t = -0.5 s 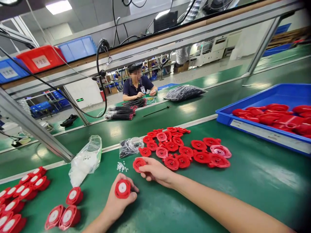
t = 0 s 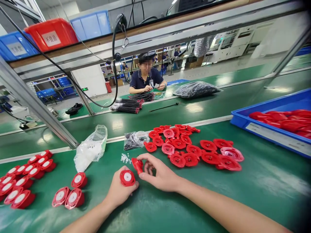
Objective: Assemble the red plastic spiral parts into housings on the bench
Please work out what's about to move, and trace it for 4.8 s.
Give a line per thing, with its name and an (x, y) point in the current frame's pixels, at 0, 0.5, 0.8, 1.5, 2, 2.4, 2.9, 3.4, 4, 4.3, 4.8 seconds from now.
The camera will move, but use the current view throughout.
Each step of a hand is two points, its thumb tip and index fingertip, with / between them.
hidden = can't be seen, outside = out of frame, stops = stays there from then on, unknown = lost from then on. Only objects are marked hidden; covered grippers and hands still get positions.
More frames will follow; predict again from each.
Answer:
red housing with white center: (127, 177) (127, 179) (127, 180) (128, 180) (149, 198) stops
red spiral cover: (138, 166) (131, 180) (130, 182) (133, 183) (157, 199) (159, 202) stops
red housing with white center: (79, 180) (79, 180) (79, 180) (79, 180) (79, 180) (82, 182) (124, 184) (131, 188) (125, 175) (126, 178) (125, 178)
red spiral cover: (150, 146) (150, 146) (150, 146) (150, 146) (149, 147) (153, 153) (158, 161) (160, 170) (146, 155) (148, 152) (146, 156)
left hand: (139, 183)/(132, 179) (140, 185)/(135, 181) (141, 186)/(135, 181) (141, 185)/(134, 181) (158, 220)/(156, 184) (85, 189)/(88, 169) (129, 204)/(125, 170) (137, 200)/(135, 181) (135, 179)/(129, 171) (138, 185)/(131, 166) (138, 183)/(133, 178)
right hand: (140, 176)/(137, 162) (136, 195)/(127, 174) (137, 196)/(127, 176) (131, 197)/(131, 182) (149, 154)/(146, 147) (148, 163)/(145, 153) (156, 173)/(151, 158) (166, 183)/(156, 167) (145, 158)/(143, 153) (145, 155)/(145, 154) (143, 156)/(142, 158)

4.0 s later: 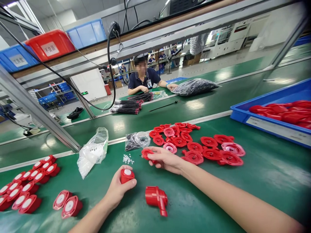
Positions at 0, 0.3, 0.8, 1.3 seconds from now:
red spiral cover: (147, 154) (149, 151) (147, 156) (139, 163)
left hand: (137, 179)/(131, 171) (140, 184)/(133, 166) (141, 183)/(136, 178) (141, 182)/(134, 178)
right hand: (146, 158)/(144, 153) (146, 155)/(146, 153) (144, 156)/(144, 158) (141, 172)/(137, 158)

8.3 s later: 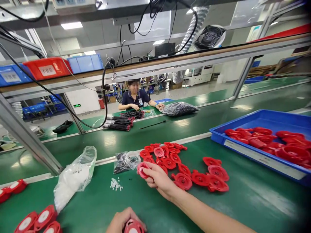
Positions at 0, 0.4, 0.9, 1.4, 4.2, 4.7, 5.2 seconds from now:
red housing with white center: (133, 228) (117, 205) (117, 211) (116, 214) (141, 221) stops
red spiral cover: (144, 170) (135, 178) (125, 204) (121, 215) (141, 216) stops
red housing with white center: (52, 229) (52, 229) (52, 229) (52, 229) hidden (98, 209) (104, 202)
red spiral cover: (149, 159) (149, 159) (149, 159) (149, 159) (143, 170) (140, 174) (134, 174)
left hand: outside/(137, 229) (131, 214)/(123, 197) (132, 216)/(126, 209) (131, 219)/(123, 215) unknown
right hand: (140, 170)/(140, 171) (141, 191)/(132, 174) (131, 222)/(122, 199) (128, 232)/(117, 206) (137, 175)/(141, 168) (139, 172)/(138, 171) (140, 186)/(134, 171)

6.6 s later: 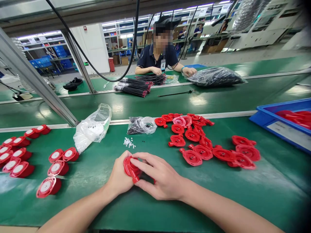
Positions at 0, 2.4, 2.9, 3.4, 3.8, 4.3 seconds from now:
red housing with white center: (70, 155) (70, 155) (77, 159) (135, 171) (134, 166) (131, 163)
red spiral cover: (242, 141) (242, 141) (215, 136) (187, 131) (165, 127) (140, 154)
left hand: (142, 171)/(133, 166) (109, 148)/(107, 142) (73, 168)/(78, 156) (134, 183)/(133, 168) (145, 176)/(140, 163) (144, 170)/(137, 165)

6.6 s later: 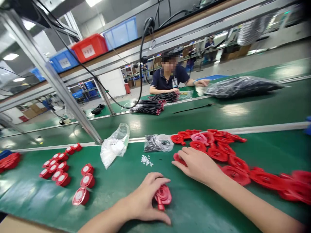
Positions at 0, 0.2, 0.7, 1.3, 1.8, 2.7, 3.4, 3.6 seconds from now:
red housing with white center: (87, 170) (87, 170) (105, 173) (142, 183) (145, 174) (147, 179) (145, 180) (144, 182)
red spiral cover: (179, 159) (176, 159) (175, 160) (178, 155) (168, 154) (156, 162) (148, 183) (149, 185)
left hand: (171, 225)/(169, 182) (143, 187)/(140, 167) (104, 176)/(109, 168) (148, 198)/(148, 177) (156, 179)/(149, 171) (160, 186)/(149, 180) (152, 190)/(148, 183) (155, 193)/(152, 185)
right hand: (174, 159)/(181, 158) (172, 158)/(180, 153) (173, 165)/(181, 160) (170, 163)/(172, 153) (167, 155)/(163, 152) (163, 166)/(153, 158) (154, 205)/(146, 175) (155, 206)/(146, 180)

